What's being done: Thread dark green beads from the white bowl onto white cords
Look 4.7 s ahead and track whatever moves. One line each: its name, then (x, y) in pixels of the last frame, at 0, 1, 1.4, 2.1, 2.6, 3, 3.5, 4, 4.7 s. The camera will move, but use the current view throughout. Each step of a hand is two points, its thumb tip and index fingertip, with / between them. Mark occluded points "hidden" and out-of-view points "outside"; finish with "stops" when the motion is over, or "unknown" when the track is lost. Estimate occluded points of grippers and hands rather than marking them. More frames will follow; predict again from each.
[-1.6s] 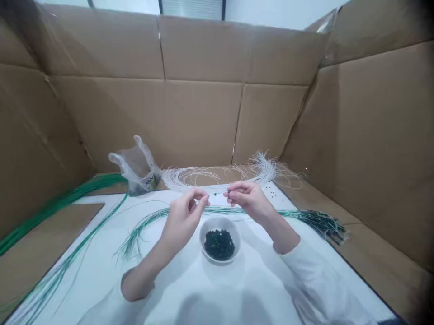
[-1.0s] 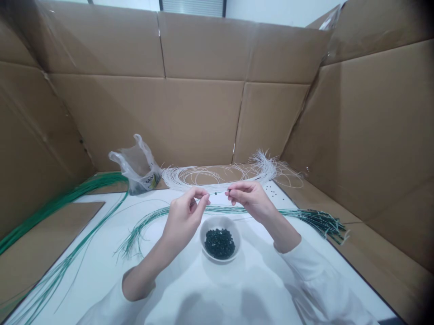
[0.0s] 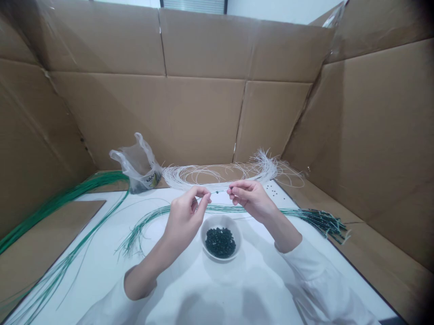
dark green bead: (231, 190) (231, 189) (231, 189) (227, 190) (225, 190) (225, 191) (226, 190) (224, 192) (216, 189)
right hand: (231, 191)/(230, 187) (232, 191)/(231, 188) (232, 191)/(230, 188) (228, 193)/(227, 189) (227, 195)/(227, 192) (227, 195)/(227, 192) (228, 194)/(227, 192) (226, 196)/(225, 193) (218, 246)/(214, 247)

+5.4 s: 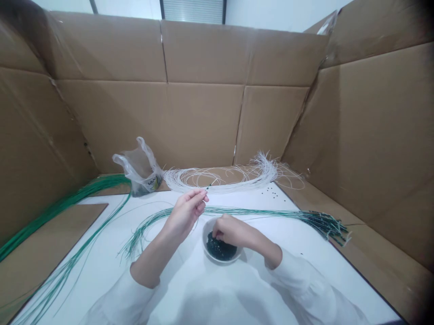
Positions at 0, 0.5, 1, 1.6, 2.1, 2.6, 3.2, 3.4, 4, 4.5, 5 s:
thin beading cord: (205, 190) (212, 194) stops
dark green bead: (207, 188) (215, 193) stops
dark green bead: (210, 185) (219, 191) stops
left hand: (208, 193)/(206, 197) (210, 197)/(211, 199) (211, 199)/(212, 201) stops
right hand: (221, 235)/(214, 241) (233, 193)/(230, 187) stops

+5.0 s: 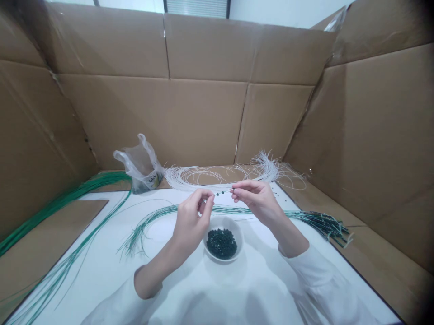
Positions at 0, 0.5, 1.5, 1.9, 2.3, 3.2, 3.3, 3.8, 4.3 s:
dark green bead: (222, 192) (223, 193) (225, 194) (221, 197) (218, 195) (212, 189) (212, 191) hidden hidden
dark green bead: (233, 188) (231, 189) (229, 192) (223, 196) (221, 194) (214, 189) (214, 190) hidden hidden
left hand: (212, 199)/(213, 202) (212, 200)/(214, 202) (214, 201)/(217, 204) (215, 202)/(218, 206) (214, 197)/(213, 202) (209, 195)/(213, 185) (209, 194)/(215, 189) (214, 193)/(215, 194) (212, 195)/(213, 198)
right hand: (235, 193)/(234, 188) (235, 194)/(232, 191) (232, 196)/(229, 188) (228, 200)/(224, 191) (227, 248)/(219, 241) (228, 243)/(217, 243) (230, 238)/(220, 240) (229, 200)/(226, 200) (229, 197)/(228, 193)

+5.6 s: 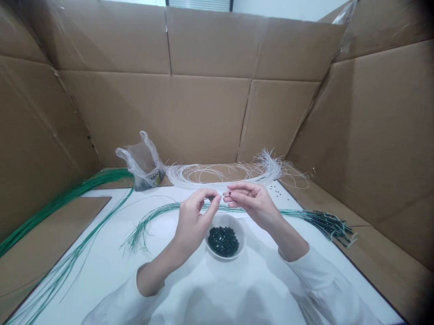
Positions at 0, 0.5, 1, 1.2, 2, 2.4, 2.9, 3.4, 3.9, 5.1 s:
left hand: (219, 199)/(219, 201) (219, 198)/(220, 200) (219, 198)/(220, 201) (219, 199)/(219, 201) (219, 200)/(220, 204) (218, 200)/(221, 203) (218, 200)/(221, 203) (219, 201)/(220, 203) (222, 201)/(222, 203) (218, 199)/(216, 193)
right hand: (233, 196)/(229, 190) (231, 197)/(230, 193) (231, 198)/(230, 194) (230, 198)/(229, 194) (229, 200)/(229, 194) (228, 200)/(228, 195) (228, 201)/(226, 196) (227, 199)/(226, 199) (226, 202)/(226, 202) (230, 196)/(228, 199)

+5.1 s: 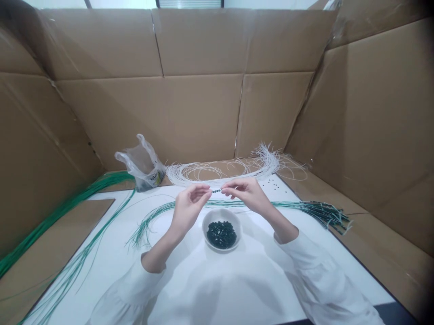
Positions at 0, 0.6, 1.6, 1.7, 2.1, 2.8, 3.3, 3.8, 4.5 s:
thin beading cord: (214, 191) (215, 194) (207, 196) (206, 199) (212, 210) (214, 211) (195, 207) (205, 216) (209, 221)
left hand: (212, 195)/(211, 189) (214, 203)/(214, 192) (209, 196)/(210, 198) (207, 199)/(209, 202) (212, 211)/(213, 213) (214, 214)/(216, 213) (196, 205)/(198, 207) (209, 217)/(211, 220) (214, 220)/(217, 225)
right hand: (223, 191)/(222, 194) (227, 187)/(225, 191) (221, 229)/(217, 232) (218, 219)/(213, 219) (224, 211)/(221, 205) (224, 214)/(221, 207) (218, 232)/(213, 230) (221, 232)/(220, 238) (228, 237)/(221, 242)

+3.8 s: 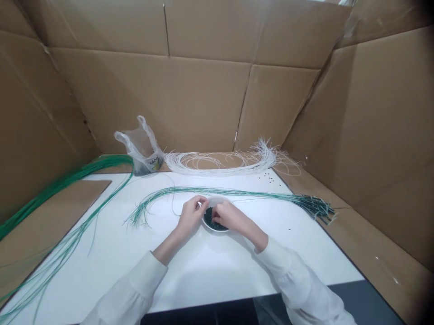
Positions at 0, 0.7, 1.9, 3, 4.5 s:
right hand: (217, 217)/(216, 223) (224, 221)/(216, 226) (220, 201)/(219, 199) (219, 204)/(217, 202) (218, 204)/(217, 203)

